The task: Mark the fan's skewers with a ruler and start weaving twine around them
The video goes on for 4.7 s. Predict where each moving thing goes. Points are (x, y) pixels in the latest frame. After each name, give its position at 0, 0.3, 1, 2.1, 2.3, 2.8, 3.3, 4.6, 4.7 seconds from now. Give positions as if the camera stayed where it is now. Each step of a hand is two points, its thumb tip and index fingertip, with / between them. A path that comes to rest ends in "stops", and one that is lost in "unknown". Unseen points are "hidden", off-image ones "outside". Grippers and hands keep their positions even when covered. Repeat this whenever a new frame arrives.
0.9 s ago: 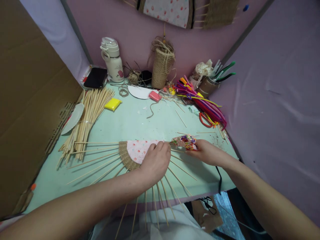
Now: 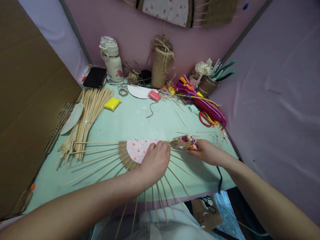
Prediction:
skewer fan with woven twine and dotted fabric center: (138, 153) (138, 153) (138, 153) (138, 153) (138, 153) (138, 153) (148, 164) (141, 138) (139, 136)
floral hot glue gun: (186, 142) (200, 139) (221, 145) (225, 147) stops
left hand: (164, 156)/(169, 147) (163, 155)/(169, 144) (168, 152)/(171, 145) (170, 153)/(171, 149) (170, 153)/(171, 149) (169, 153)/(170, 149) (168, 159)/(162, 145) (163, 116)/(158, 108) (162, 111)/(157, 104)
right hand: (187, 150)/(186, 151) (198, 147)/(195, 147) (223, 148)/(230, 141) (173, 140)/(173, 142) (174, 139)/(172, 142) (172, 140)/(170, 142) (174, 143)/(173, 144) (169, 101)/(164, 100) (167, 98)/(161, 96)

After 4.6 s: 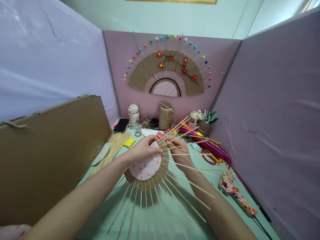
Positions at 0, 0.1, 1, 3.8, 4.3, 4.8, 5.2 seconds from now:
skewer fan with woven twine and dotted fabric center: (146, 165) (146, 163) (135, 170) (148, 169) (147, 152) (143, 150) (144, 150)
left hand: (162, 151)/(160, 145) (161, 147)/(159, 143) (151, 161)/(153, 155) unknown
right hand: (165, 141)/(163, 140) (164, 139)/(162, 137) (158, 150)/(160, 152) (166, 161)/(167, 164) (166, 161)/(165, 162) (169, 160)/(169, 160) (170, 158)/(170, 160)

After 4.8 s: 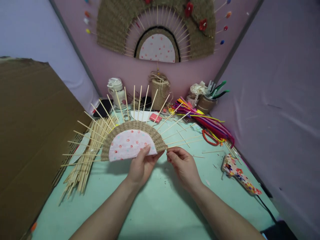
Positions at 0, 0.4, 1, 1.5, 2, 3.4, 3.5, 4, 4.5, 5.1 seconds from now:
skewer fan with woven twine and dotted fabric center: (132, 141) (133, 142) (134, 144) (131, 142) (132, 142) (140, 153) stops
floral hot glue gun: (236, 172) (236, 172) (236, 172) (236, 172) (236, 172) (205, 173) (204, 172) (201, 172) stops
left hand: (151, 144)/(156, 137) (152, 145)/(156, 137) (155, 150)/(159, 149) (151, 144)/(151, 144) (151, 145)/(152, 142) (164, 165)/(161, 155) (164, 165)/(161, 155) (165, 162)/(164, 157) stops
right hand: (168, 152)/(167, 151) (169, 151)/(168, 152) (170, 150)/(170, 152) (168, 151)/(168, 144) (217, 164)/(213, 165) (200, 180)/(195, 184) (199, 180)/(197, 188) (196, 178)/(198, 190) (196, 178)/(195, 187) (196, 178)/(199, 190)

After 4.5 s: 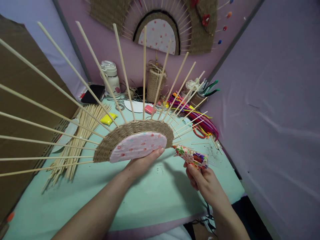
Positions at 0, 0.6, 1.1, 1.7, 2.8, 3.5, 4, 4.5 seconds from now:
skewer fan with woven twine and dotted fabric center: (136, 141) (136, 142) (136, 142) (136, 141) (135, 139) (133, 132) stops
left hand: (162, 149)/(159, 145) (162, 148)/(159, 145) (161, 148)/(159, 145) (162, 147)/(161, 143) (161, 147)/(160, 143) (154, 140)/(151, 136) (155, 142)/(153, 139) (156, 143)/(155, 140)
right hand: (187, 163)/(185, 172) (187, 164)/(188, 174) (186, 164)/(191, 177) (186, 163)/(191, 176) (186, 163)/(191, 176) (188, 166)/(180, 166) unknown

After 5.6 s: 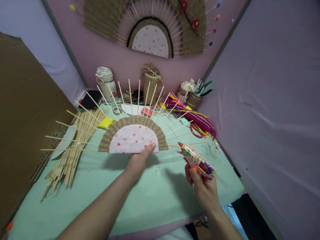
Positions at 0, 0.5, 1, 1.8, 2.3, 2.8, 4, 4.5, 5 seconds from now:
skewer fan with woven twine and dotted fabric center: (133, 135) (128, 135) (129, 134) (128, 137) (130, 141) (132, 133) (131, 131) (124, 136) (127, 135)
left hand: (152, 145)/(151, 142) (150, 141)/(147, 140) (148, 139)/(146, 137) (151, 143)/(150, 137) (156, 147)/(154, 143) (151, 140)/(150, 137) (154, 144)/(149, 136) (151, 148)/(148, 142) (153, 148)/(153, 140)

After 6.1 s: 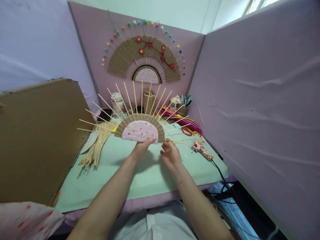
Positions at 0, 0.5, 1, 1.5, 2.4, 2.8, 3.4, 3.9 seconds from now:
skewer fan with woven twine and dotted fabric center: (140, 129) (140, 129) (147, 127) (155, 124) (152, 127) (150, 129) (149, 131) (152, 129)
right hand: (165, 143)/(167, 140) (166, 143)/(168, 140) (169, 146)/(170, 147) (159, 145)/(159, 137) (158, 136)/(160, 131) (156, 138)/(159, 132) (155, 139)/(158, 132) (157, 137)/(160, 130)

